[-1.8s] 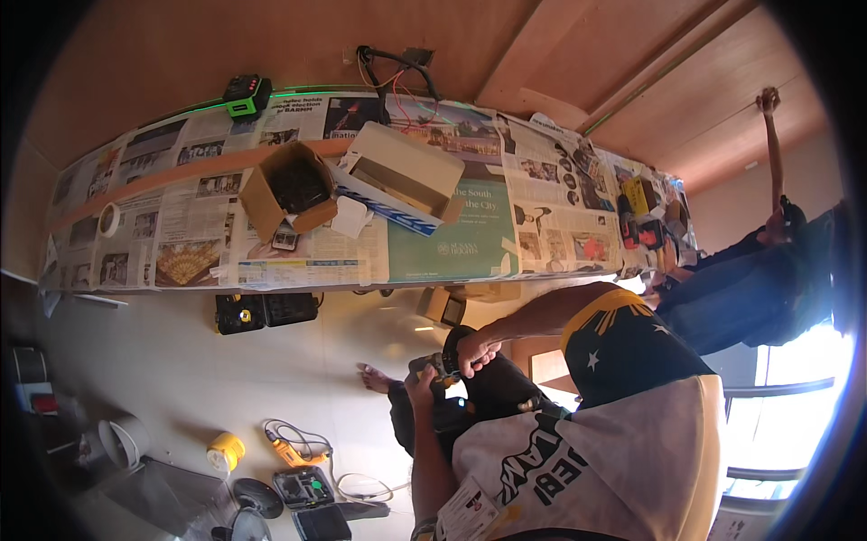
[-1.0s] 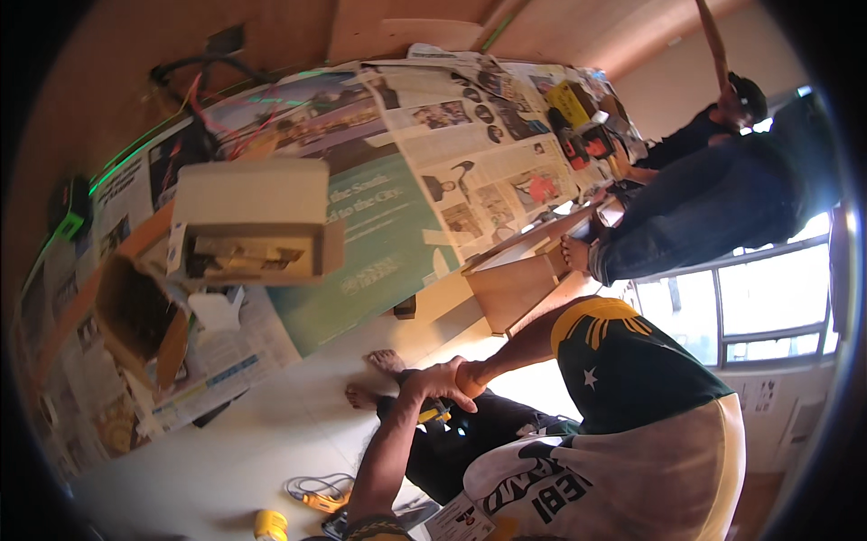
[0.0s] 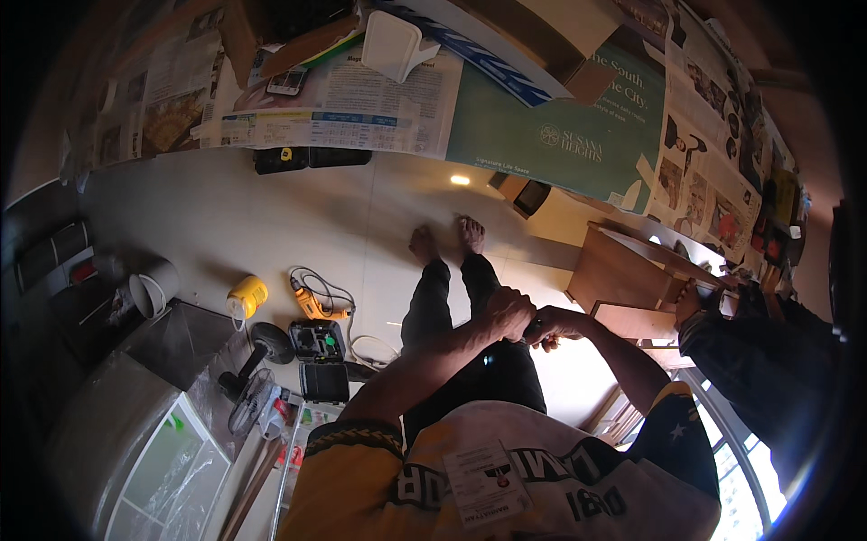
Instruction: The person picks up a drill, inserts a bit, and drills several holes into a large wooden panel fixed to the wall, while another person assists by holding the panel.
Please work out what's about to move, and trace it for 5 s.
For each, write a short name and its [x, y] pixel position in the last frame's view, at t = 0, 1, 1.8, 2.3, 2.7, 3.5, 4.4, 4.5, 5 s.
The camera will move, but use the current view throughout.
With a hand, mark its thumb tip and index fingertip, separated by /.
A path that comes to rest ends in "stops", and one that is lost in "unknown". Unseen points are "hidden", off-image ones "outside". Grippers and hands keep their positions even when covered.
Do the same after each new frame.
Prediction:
black and yellow cordless drill: [528, 329] [437, 316] [484, 357] [494, 308] [467, 330] [346, 439] [355, 446] [351, 445] [362, 453]
left hand: [509, 332]/[513, 316] [453, 321]/[448, 303] [478, 371]/[475, 349] [494, 329]/[486, 311] [469, 340]/[462, 315] [351, 429]/[316, 427] [357, 447]/[349, 446] [342, 455]/[346, 447] [355, 456]/[360, 442]
right hand: [530, 344]/[524, 337] [482, 315]/[478, 302] [493, 371]/[502, 374] [508, 306]/[504, 293] [460, 326]/[477, 317] [345, 440]/[354, 419] [367, 371]/[327, 362] [394, 426]/[341, 430] [367, 459]/[348, 456]

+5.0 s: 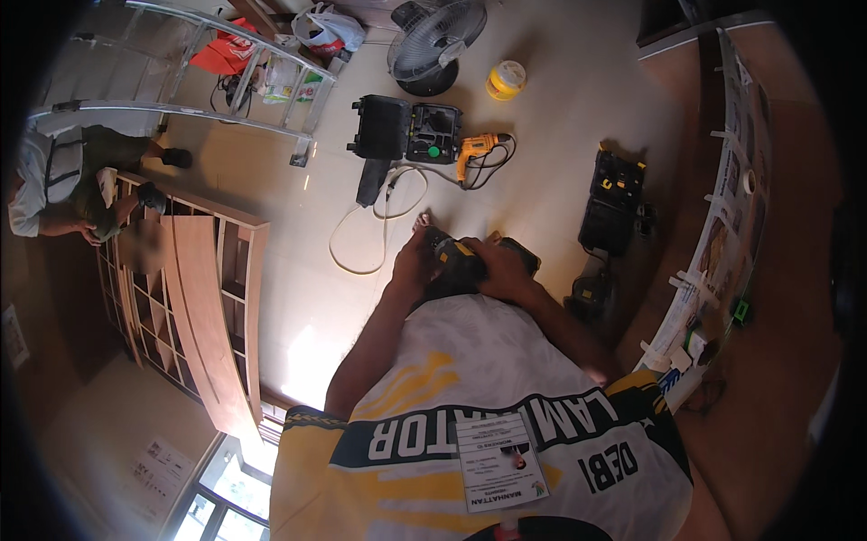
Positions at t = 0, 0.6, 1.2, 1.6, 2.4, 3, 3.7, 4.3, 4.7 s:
black and yellow cordless drill: [458, 260] [531, 228] [542, 221] [450, 222] [390, 163] [347, 131] [333, 198] [297, 213] [292, 192]
left hand: [425, 231]/[439, 238] [515, 212]/[508, 203] [526, 197]/[520, 188] [404, 200]/[422, 212] [248, 248]/[254, 251] [207, 76]/[208, 77] [270, 86]/[269, 86] [298, 41]/[310, 42] [245, 75]/[248, 78]
right hand: [471, 279]/[462, 245] [552, 244]/[552, 214] [551, 237]/[552, 219] [462, 247]/[458, 220] [385, 181]/[398, 172] [338, 141]/[351, 134] [316, 206]/[329, 207] [282, 217]/[298, 218] [275, 197]/[295, 197]

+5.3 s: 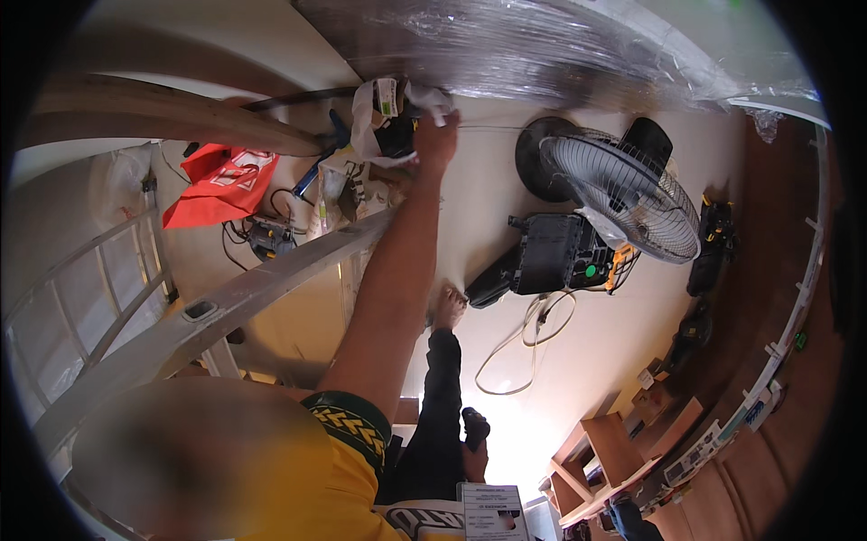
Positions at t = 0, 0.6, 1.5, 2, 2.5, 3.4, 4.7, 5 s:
black and yellow cordless drill: [474, 429] [474, 424] [531, 444] [538, 457] [649, 457] [714, 457] [727, 462] [726, 461]
left hand: [462, 114]/[436, 113] [479, 231]/[445, 189] [433, 365]/[437, 351] [610, 383]/[604, 381] [703, 356]/[702, 351] [778, 388]/[778, 382] [727, 461]/[737, 453] [726, 462]/[739, 453]
right hand: [459, 441]/[475, 427] [458, 438]/[471, 434] [523, 451]/[524, 447] [538, 459]/[526, 457] [653, 457]/[645, 456] [718, 450]/[717, 452] [678, 488]/[673, 492] [659, 510]/[655, 513]

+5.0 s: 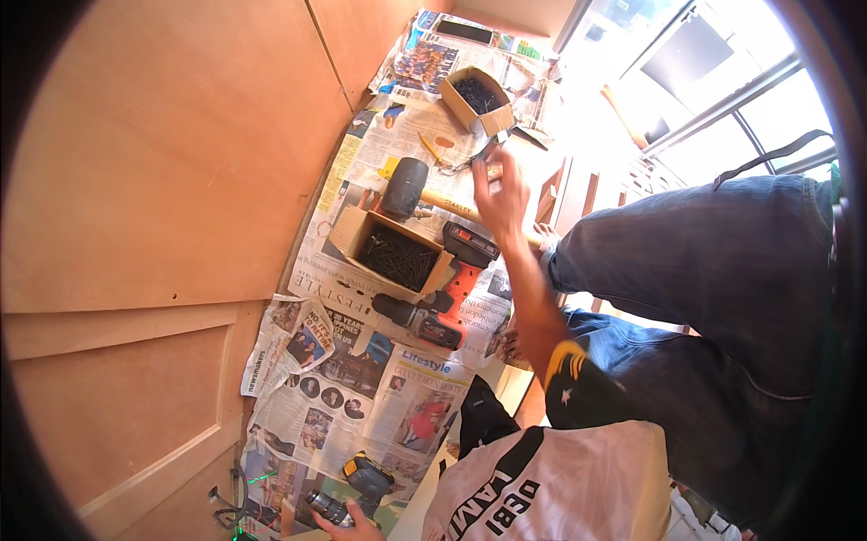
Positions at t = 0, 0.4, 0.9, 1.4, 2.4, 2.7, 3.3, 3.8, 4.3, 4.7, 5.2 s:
left hand: [350, 500]/[312, 511] [350, 500]/[314, 504] [351, 505]/[319, 513] [485, 535]/[481, 532] [477, 535]/[484, 529] [468, 525]/[480, 521] [477, 523]/[488, 520] [473, 522]/[484, 516] [471, 523]/[482, 515] [470, 527]/[481, 518] [481, 537]/[481, 528]
right hand: [477, 167]/[493, 154] [478, 130]/[479, 108] [347, 368]/[333, 348] outside [417, 535]/[408, 530] [424, 527]/[412, 520] [437, 515]/[429, 512] [430, 512]/[419, 510] [428, 522]/[418, 520] [437, 520]/[435, 519] outside/[431, 534]

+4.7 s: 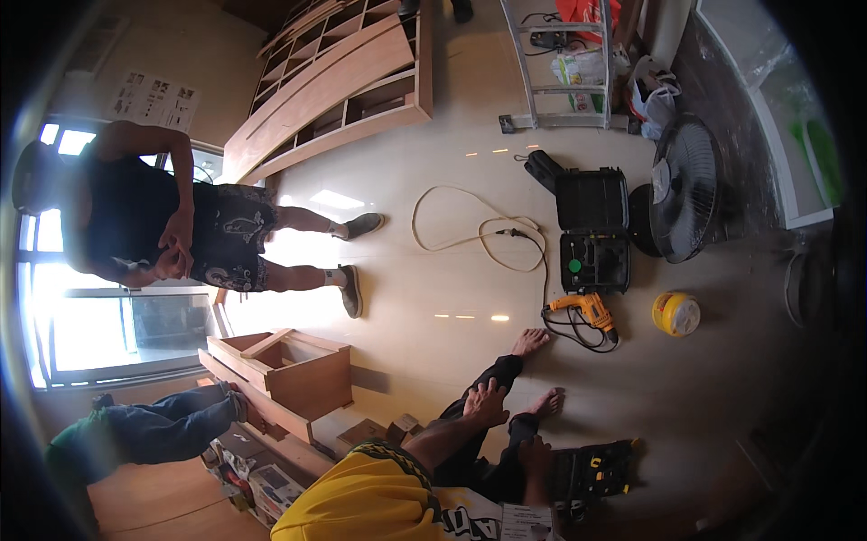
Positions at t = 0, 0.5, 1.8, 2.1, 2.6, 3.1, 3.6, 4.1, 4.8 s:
drill bit with orange collar: hidden hidden hidden hidden [429, 109] [392, 174] [330, 306] [273, 479] outside
left hand: [506, 415]/[500, 391] [490, 419]/[487, 411] [397, 413]/[401, 446] [505, 325]/[518, 382] [495, 346]/[507, 373] [481, 324]/[497, 359] [401, 320]/[417, 334] [270, 481]/[270, 466] outside
right hand: [522, 443]/[535, 436] [536, 468]/[547, 452] [452, 106]/[453, 107] [453, 111]/[455, 113] [428, 96]/[426, 101] [443, 115]/[445, 115] [378, 163]/[383, 161] [269, 463]/[268, 461] outside

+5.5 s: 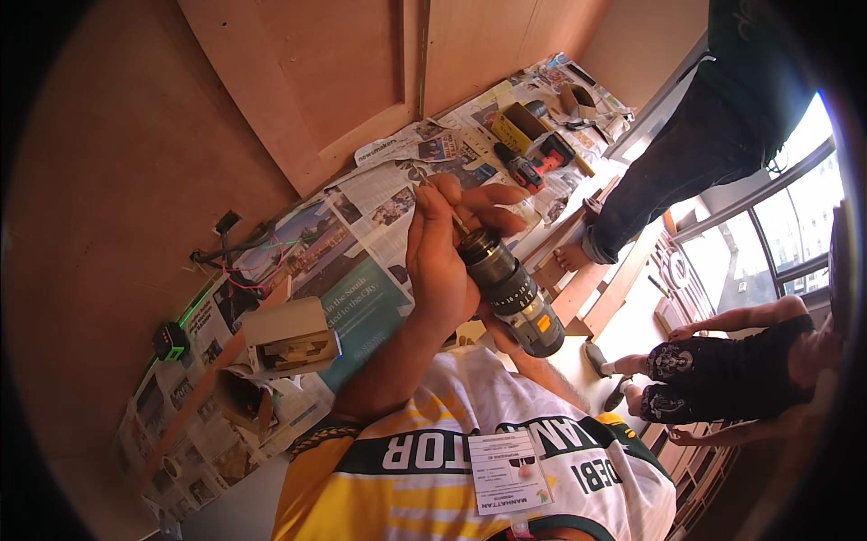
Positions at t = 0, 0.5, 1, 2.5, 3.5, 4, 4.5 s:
black and yellow cordless drill: [512, 295] [516, 303] [503, 317] [502, 310] [502, 311] [500, 311] [510, 316]
drill bit with orange collar: [454, 219] [451, 208] [447, 214] [473, 227] [471, 231] [463, 224] [467, 231]
left hand: [419, 188]/[456, 196] [444, 208]/[476, 228] [435, 221]/[470, 245] [460, 219]/[499, 228] [449, 214]/[491, 225] [440, 215]/[494, 216] [442, 223]/[495, 232]

